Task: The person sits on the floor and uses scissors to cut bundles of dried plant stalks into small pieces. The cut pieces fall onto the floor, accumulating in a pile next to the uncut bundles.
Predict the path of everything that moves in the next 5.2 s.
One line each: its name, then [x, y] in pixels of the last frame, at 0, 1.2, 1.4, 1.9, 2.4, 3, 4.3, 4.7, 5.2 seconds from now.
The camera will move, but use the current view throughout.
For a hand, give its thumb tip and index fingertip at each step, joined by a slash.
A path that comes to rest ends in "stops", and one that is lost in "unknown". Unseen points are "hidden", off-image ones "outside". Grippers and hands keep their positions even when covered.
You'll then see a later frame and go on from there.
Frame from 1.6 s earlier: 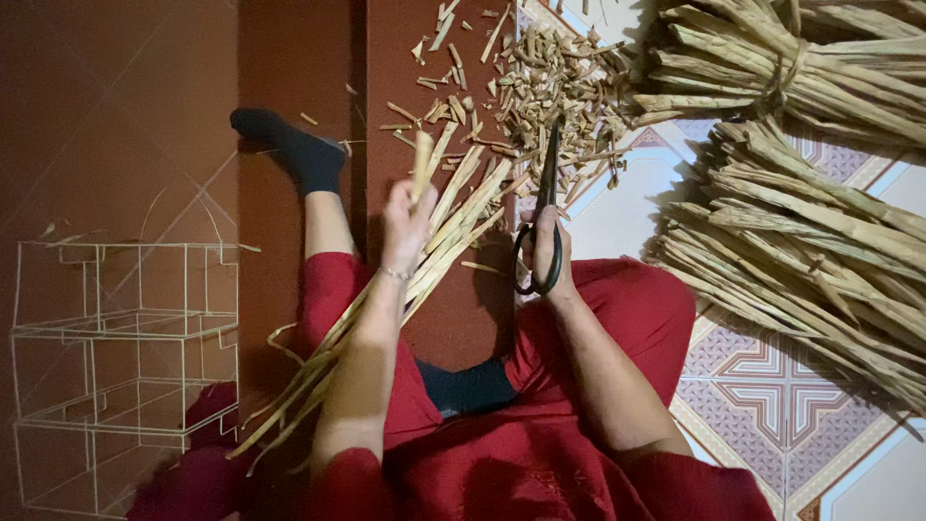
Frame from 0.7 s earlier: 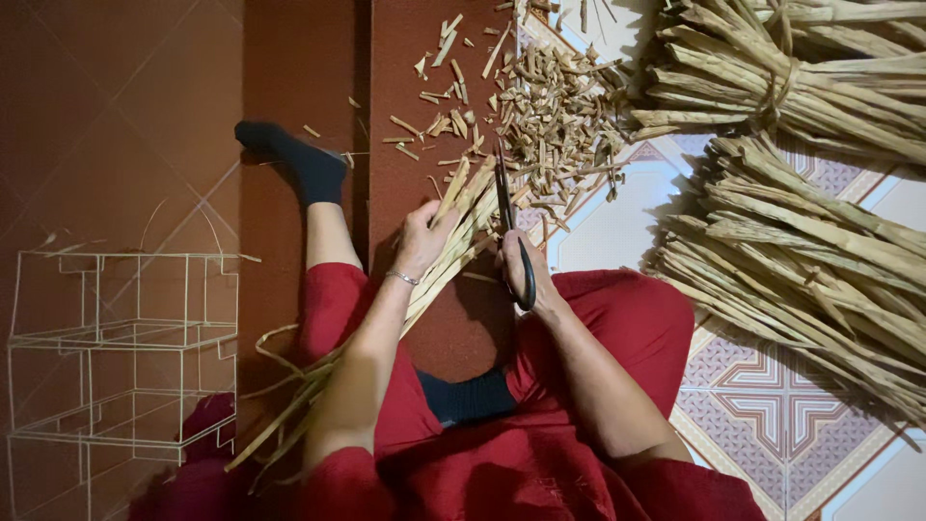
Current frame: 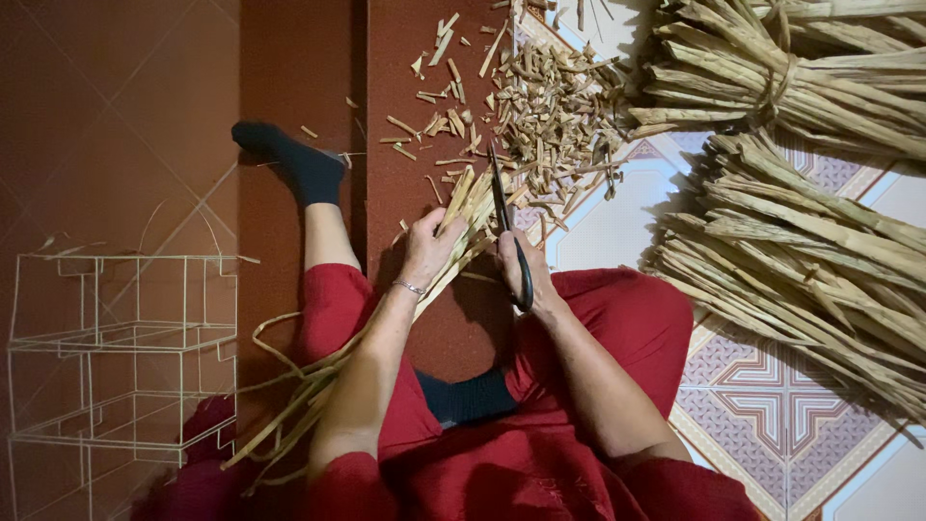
left hand: [462, 220]/[455, 224] [446, 214]/[450, 212] [449, 223]/[454, 219] [446, 223]/[451, 223] [454, 225]/[452, 220] [429, 226]/[419, 225] [443, 225]/[440, 226] [452, 219]/[442, 216] [457, 225]/[450, 218]

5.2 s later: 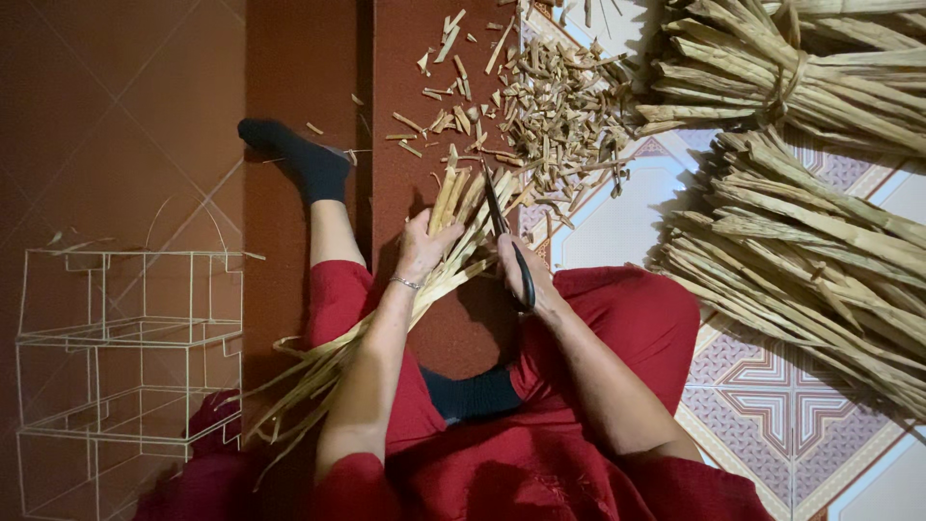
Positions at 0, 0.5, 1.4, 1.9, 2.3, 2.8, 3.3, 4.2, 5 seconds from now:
black scissors: [503, 233] [499, 239] [519, 226] [505, 231] [503, 232] [571, 206] [508, 230] [503, 233] [546, 220]
left hand: [459, 227]/[451, 219] [463, 233]/[453, 223] [451, 226]/[450, 221] [457, 236]/[458, 227] [465, 238]/[455, 236] [494, 259]/[483, 247] [455, 236]/[453, 227] [443, 236]/[448, 223] [465, 239]/[447, 226]
right hand: [503, 241]/[497, 251] [499, 245]/[497, 256] [519, 227]/[506, 249] [505, 239]/[501, 256] [504, 238]/[503, 249] [581, 202]/[545, 209] [513, 231]/[507, 254] [507, 242]/[495, 235] [548, 216]/[526, 230]

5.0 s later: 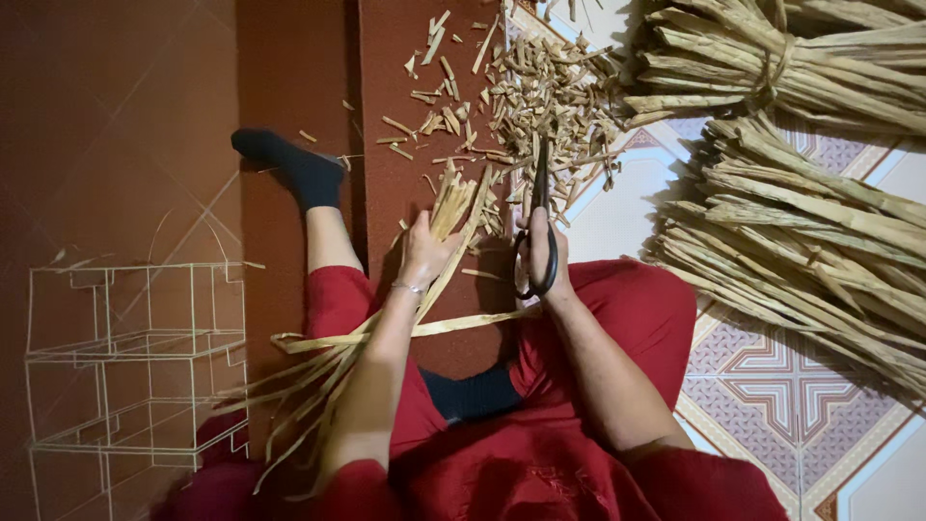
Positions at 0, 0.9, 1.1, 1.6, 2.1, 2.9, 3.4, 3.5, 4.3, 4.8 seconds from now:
black scissors: [538, 216] [505, 223] [505, 223] [504, 222] [570, 212] [581, 219] [582, 210] [569, 214] [516, 227] [480, 282]
small bunch of dried stalks: [420, 275] [419, 271] [419, 272] [423, 266] [410, 302] [388, 345] [383, 314] [394, 278] [345, 231] [117, 279]
left hand: [458, 237]/[440, 225] [451, 238]/[445, 225] [450, 240]/[443, 230] [461, 227]/[453, 212] [471, 272]/[463, 264] [470, 364]/[465, 348] [457, 282]/[454, 273] [449, 246]/[440, 243] [387, 202]/[381, 190] [146, 204]/[73, 172]
right hand: [540, 212]/[519, 226] [501, 234]/[502, 227] [502, 231]/[503, 234] [502, 230]/[506, 234] [587, 203]/[546, 218] [598, 206]/[563, 220] [586, 207]/[561, 213] [571, 212]/[551, 213] [500, 244]/[509, 245] [474, 301]/[491, 276]

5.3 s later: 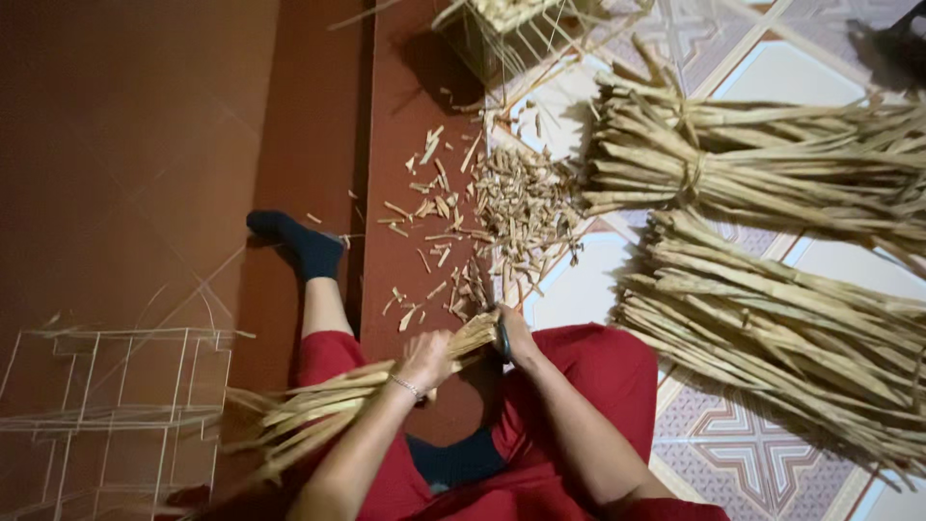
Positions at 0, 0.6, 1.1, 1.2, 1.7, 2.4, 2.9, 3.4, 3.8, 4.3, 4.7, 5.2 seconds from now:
black scissors: [495, 314] [540, 280] [548, 280] [530, 284] [496, 296] [516, 284] [523, 268] [543, 247] [550, 236] [536, 247] [562, 267] [562, 267]
small bunch of dried stalks: [383, 378] [390, 383] [375, 292] [384, 275] [400, 295] [411, 301] [254, 212] [120, 149] [147, 112] [82, 119] [229, 225] [404, 218]
left hand: [442, 356]/[444, 346] [462, 391]/[458, 377] [424, 259]/[417, 260] [424, 247]/[420, 248] [446, 264]/[443, 267] [449, 273]/[449, 270] [289, 195]/[285, 194] [141, 103]/[160, 103] [63, 39]/[81, 67] [11, 54]/[66, 59] [125, 213]/[116, 198] [273, 207]/[293, 202]
right hand: [486, 325]/[489, 316] [524, 284]/[527, 280] [528, 285]/[530, 279] [510, 295]/[512, 287] [498, 308]/[485, 281] [517, 289]/[502, 295] [507, 272]/[514, 282] [526, 255]/[544, 242] [535, 251]/[555, 238] [510, 266]/[533, 257] [456, 265]/[369, 222] [519, 174]/[510, 162]

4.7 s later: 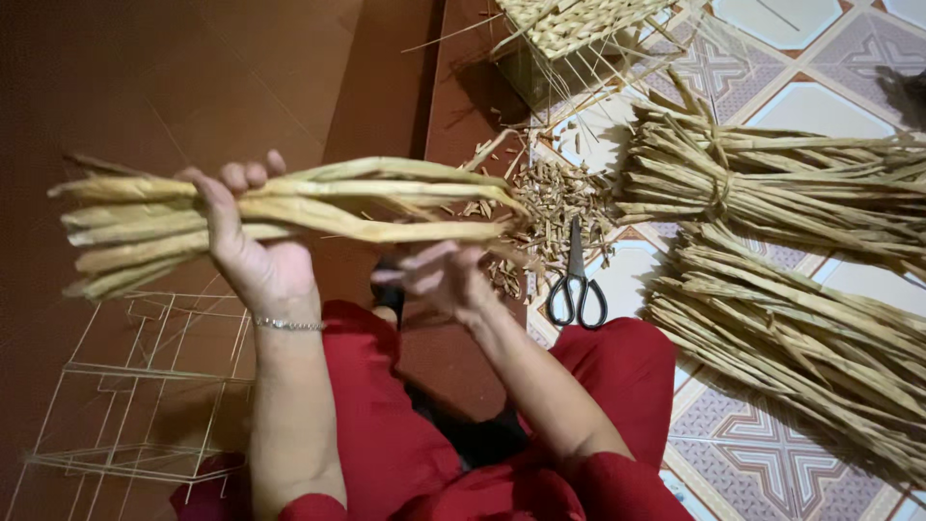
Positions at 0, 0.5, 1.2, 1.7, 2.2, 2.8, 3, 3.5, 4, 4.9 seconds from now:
black scissors: [576, 275] [576, 275] [576, 275] [576, 275] [565, 289] [613, 267] [576, 271] [532, 242] [560, 257] [557, 256]
small bunch of dried stalks: [282, 207] [431, 222] [547, 227] [504, 210] [472, 215] [446, 220] [445, 232] [450, 249] [432, 238] [396, 219]
left hand: [204, 188]/[197, 177] [316, 208]/[333, 206] [520, 275]/[501, 167] [487, 241]/[489, 212] [487, 209]/[486, 191] [462, 211]/[456, 191] [465, 223]/[462, 200] [468, 247]/[468, 224] [446, 239]/[443, 224] [407, 218]/[406, 217]
right hand: [475, 255]/[399, 219] [537, 182]/[529, 172] [524, 221]/[512, 211] [487, 199]/[476, 202] [566, 315]/[573, 302] [593, 280]/[602, 270] [570, 285]/[577, 256] [525, 259]/[526, 237] [549, 269]/[553, 240] [552, 277]/[542, 247]

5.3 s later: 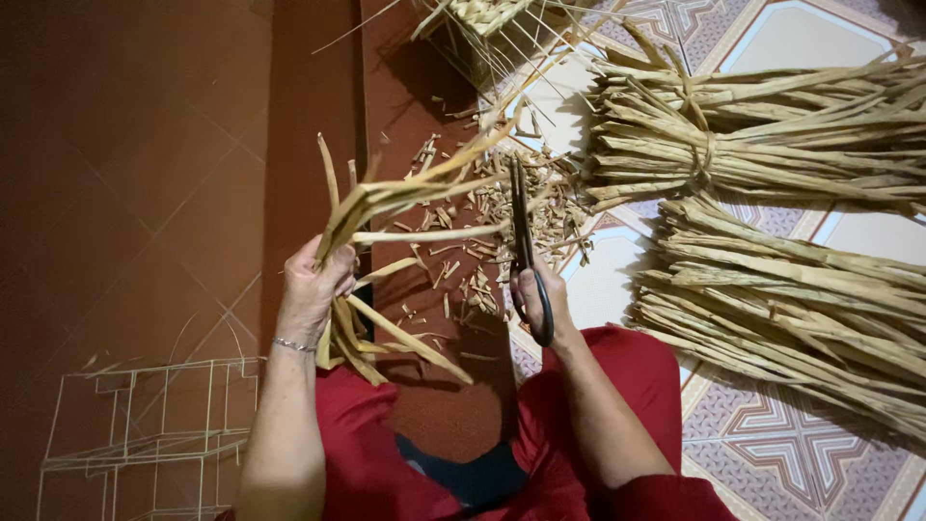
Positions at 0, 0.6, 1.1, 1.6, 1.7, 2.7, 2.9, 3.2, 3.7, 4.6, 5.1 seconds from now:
black scissors: [527, 256] [530, 250] [541, 246] [544, 244] [545, 243] [516, 258] [524, 256] [527, 254] [531, 254] [543, 244] [579, 244]
small bunch of dried stalks: [347, 249] [359, 271] [344, 266] [342, 280] [339, 270] [320, 256] [321, 255] [325, 256] [322, 259] [301, 271] [276, 257]
left hand: [348, 249]/[353, 241] [367, 277]/[365, 257] [340, 277]/[340, 260] [342, 295]/[343, 272] [338, 287]/[339, 268] [308, 261]/[316, 265] [314, 263]/[321, 266] [320, 264]/[330, 264] [320, 266]/[327, 265] [287, 277]/[294, 288] [262, 247]/[268, 267]
right hand: [523, 271]/[510, 251] [521, 268]/[529, 242] [538, 260]/[539, 234] [543, 251]/[537, 262] [549, 247]/[538, 261] [533, 263]/[499, 272] [536, 258]/[509, 277] [536, 262]/[510, 266] [543, 266]/[509, 255] [563, 242]/[518, 242] [594, 237]/[552, 237]

